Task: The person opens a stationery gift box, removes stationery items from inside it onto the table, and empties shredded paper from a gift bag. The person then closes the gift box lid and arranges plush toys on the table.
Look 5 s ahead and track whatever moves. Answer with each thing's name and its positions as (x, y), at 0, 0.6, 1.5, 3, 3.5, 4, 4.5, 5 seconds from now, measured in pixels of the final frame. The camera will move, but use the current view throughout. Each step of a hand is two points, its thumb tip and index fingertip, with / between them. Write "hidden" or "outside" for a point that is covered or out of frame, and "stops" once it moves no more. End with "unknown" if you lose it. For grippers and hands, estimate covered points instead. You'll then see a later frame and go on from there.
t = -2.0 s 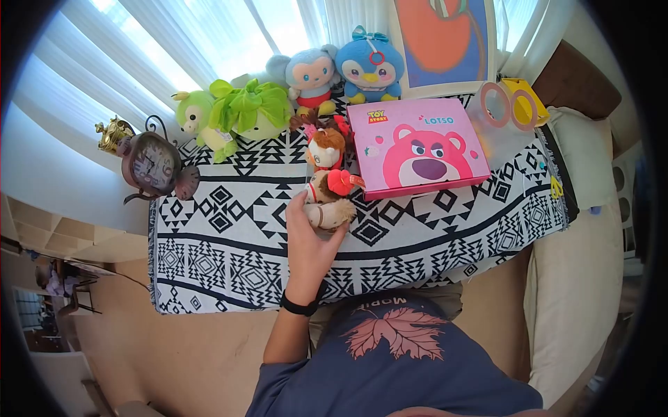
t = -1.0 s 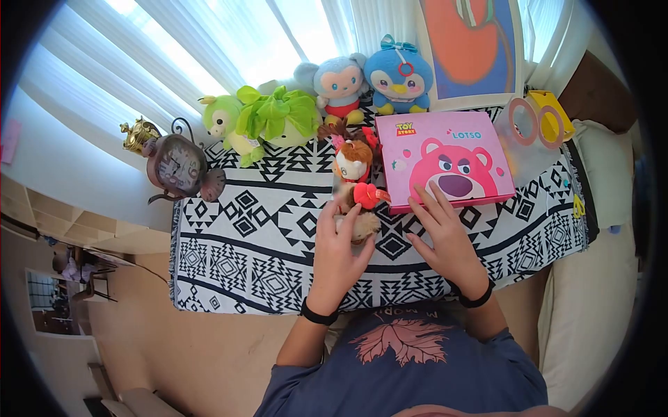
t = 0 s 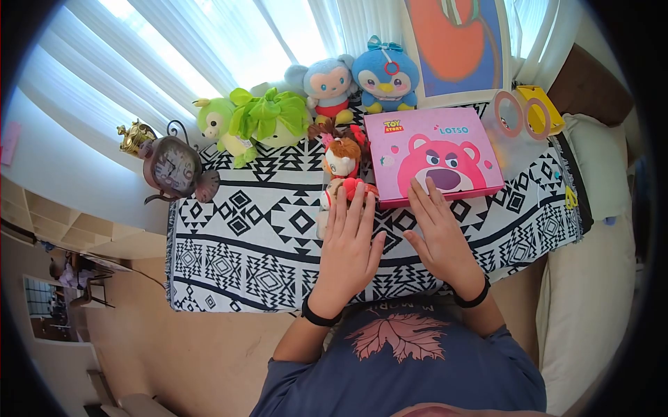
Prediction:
beige horse plush with gold bell: (323, 224) hidden hidden (335, 237) (326, 252) (346, 233) (349, 237) (322, 245)
tan horse plush with dark mane and red hat: (350, 191) (350, 191) (350, 191) (350, 191) (328, 214) (319, 207) (306, 211) (306, 211)
white and brown horse plush in red: (341, 157) (341, 157) (341, 157) (341, 157) (322, 177) (317, 175) (304, 177) (304, 177)
dark brown plush with red and pink decorations: (336, 132) (336, 132) (336, 132) (336, 132) (311, 154) (311, 147) (332, 138) (332, 138)
clear plastic tray: hidden hidden hidden (317, 193) (294, 214) (288, 184) (244, 207) (237, 216)
left hand: (380, 233)/(370, 191) (376, 231)/(368, 189) (379, 234)/(370, 193) (313, 227)/(327, 223) (290, 239)/(312, 227) (300, 231)/(273, 202) (220, 243)/(239, 222) (205, 255)/(215, 247)
right hand: (403, 233)/(412, 188) (403, 233)/(412, 186) (411, 235)/(421, 190) (341, 251)/(346, 221) (335, 257)/(334, 237) (352, 242)/(365, 219) (359, 243)/(374, 221) (366, 253)/(368, 224)

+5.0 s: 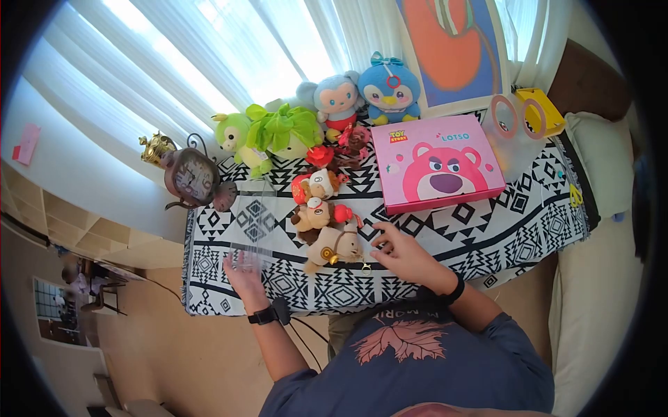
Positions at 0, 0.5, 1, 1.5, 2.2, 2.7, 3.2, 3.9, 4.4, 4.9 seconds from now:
pink Lotso gift box: (436, 164) (436, 164) (440, 164) (445, 169) (432, 148) (429, 149) stops
slim pink pencil carton: hidden hidden hidden hidden (483, 168) (478, 158) (471, 152) (468, 145) (498, 148) (486, 168)
left hand: (222, 259)/(232, 253) (374, 219)/(371, 195) (392, 183)/(386, 181) (372, 171)/(376, 164) (421, 214)/(419, 199) (421, 217)/(423, 205) (419, 215)/(422, 204) stops
right hand: (374, 254)/(375, 228) (487, 196)/(502, 178) (491, 193)/(507, 174) (502, 198)/(513, 181) (444, 116)/(447, 84) (480, 152)/(475, 134) (474, 152)/(483, 146) (471, 151)/(484, 134) (498, 153)/(502, 147) (479, 180)/(487, 165)

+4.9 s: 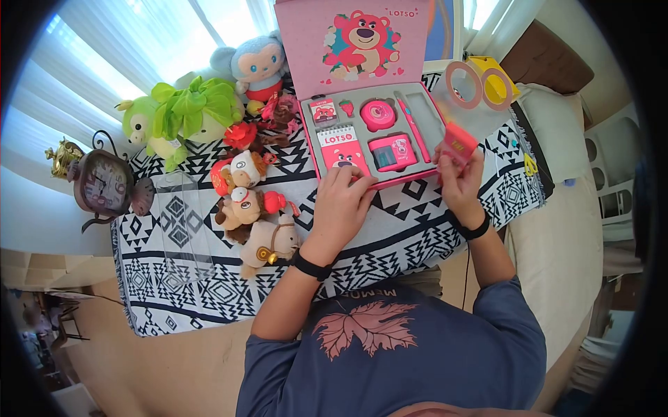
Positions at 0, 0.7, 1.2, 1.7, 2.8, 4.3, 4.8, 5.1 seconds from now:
slim pink pencil carton: (456, 146) (462, 170) (432, 201) (481, 179) hidden hidden hidden hidden
bunch of pink pencils: hidden (409, 210) (406, 210) (491, 187) stops
translucent gift bag with pink ring handles: (472, 103) (472, 103) (472, 103) (472, 103) (472, 103) (415, 192) (422, 197) (424, 199)
left hand: (368, 192)/(370, 179) (389, 269)/(394, 253) (413, 258)/(418, 235) (409, 239)/(418, 220) (398, 220)/(406, 213) (376, 243)/(393, 203) (397, 247)/(404, 207) (400, 249)/(406, 205)
right hand: (440, 156)/(450, 139) (434, 171)/(441, 154) (407, 197)/(416, 176) (465, 186)/(468, 166) (453, 156)/(450, 145) (476, 190)/(459, 192) (415, 236)/(389, 195) (411, 234)/(390, 196)

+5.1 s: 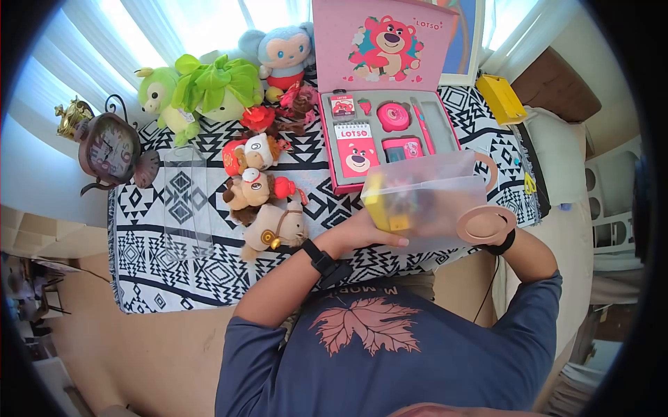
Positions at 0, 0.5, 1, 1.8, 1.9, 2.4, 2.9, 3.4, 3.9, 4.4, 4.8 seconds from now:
translucent gift bag with pink ring handles: (430, 201) (436, 205) (435, 207) (420, 214) (417, 215) (416, 204) (428, 228) (426, 211) (416, 202) (391, 208) (424, 201)
clear case of colorful clips with yellow pack: (401, 204) (419, 209) (427, 208) (519, 172) (507, 163) (481, 139) stops
small yellow stationery box: (376, 202) (381, 207) (380, 207) (369, 211) (363, 211) (368, 205) (390, 223) (414, 218) (549, 190) (494, 182) (494, 182)
left hand: (405, 245)/(413, 204) (404, 241)/(410, 209) (401, 238)/(403, 211) (376, 247)/(392, 215) (373, 253)/(394, 214) (376, 243)/(394, 206) (392, 244)/(402, 219) (391, 227)/(400, 198) (373, 227)/(387, 198) (369, 255)/(372, 211) (382, 252)/(387, 213)
right hand: (419, 229)/(401, 193) (425, 225)/(407, 190) (431, 218)/(415, 188) (515, 180)/(522, 157) (503, 170)/(511, 148) (529, 172)/(528, 165) (449, 228)/(429, 217) (445, 213)/(437, 202) (552, 204)/(559, 191) (503, 218)/(506, 202) (442, 253)/(461, 194)

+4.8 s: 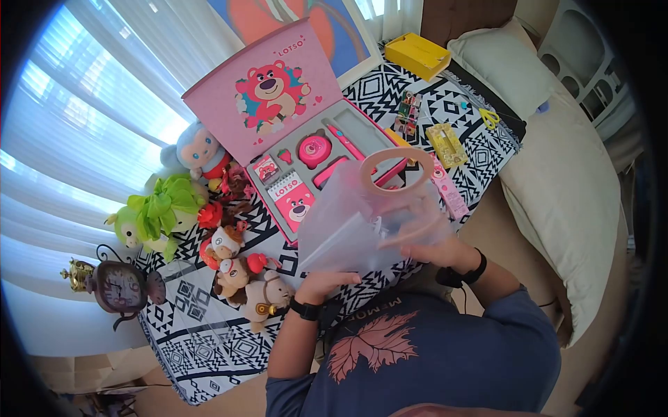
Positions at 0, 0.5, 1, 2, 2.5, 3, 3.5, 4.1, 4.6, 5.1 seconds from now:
translucent gift bag with pink ring handles: (371, 216) (437, 48) (409, 61) stops
pink pen: (343, 141) (343, 141) (343, 141) (343, 141) (353, 151) (352, 144) (374, 180) (337, 217) stops
left hand: (357, 279)/(353, 238) (368, 264)/(370, 229) (367, 257)/(372, 232) (336, 233)/(332, 243) (294, 220)/(279, 228) (293, 220)/(282, 230) (292, 220)/(284, 231) (293, 222)/(286, 230) (294, 221)/(287, 229) (294, 222)/(289, 220)
right hand: (402, 261)/(398, 192) (447, 66)/(462, 55) (438, 81)/(454, 58) (390, 131)/(390, 125) (333, 129)/(327, 124) (328, 121)/(326, 110) (385, 187)/(373, 174) (366, 179)/(361, 167) (313, 162)/(310, 136) (309, 144)/(305, 122)

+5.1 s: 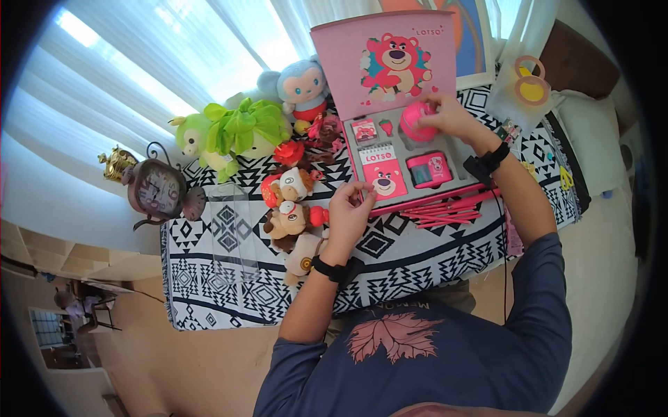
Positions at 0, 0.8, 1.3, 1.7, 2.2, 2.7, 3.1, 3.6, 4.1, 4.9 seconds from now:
round pink bear-shaped case: (419, 122) (496, 213) (483, 217) (483, 217) (483, 217) (483, 217) (483, 217) (483, 217) (483, 217) hidden
pink pencil sharpener: (428, 169) (428, 169) (422, 171) (426, 169) (432, 169) (432, 268) (460, 232) (449, 235) stops
Lotso spiral notepad: (382, 172) (382, 172) (382, 172) (382, 172) (382, 172) (382, 172) (382, 172) (382, 172) (386, 177) (418, 225)
left hand: (374, 193)/(370, 189) (373, 193)/(368, 191) (374, 194)/(370, 192) (377, 194)/(371, 193) (377, 194)/(371, 193) (378, 194)/(372, 192) (377, 194)/(370, 193) (374, 194)/(355, 177) (378, 195)/(358, 178) (372, 199)/(361, 182)
right hand: (418, 126)/(418, 105) (498, 212)/(496, 185) (434, 180)/(423, 162) (443, 184)/(423, 155) (453, 193)/(442, 153) (448, 278)/(429, 251) (471, 246)/(461, 213) (406, 179)/(391, 157) (369, 162)/(375, 150) (427, 212)/(424, 196)

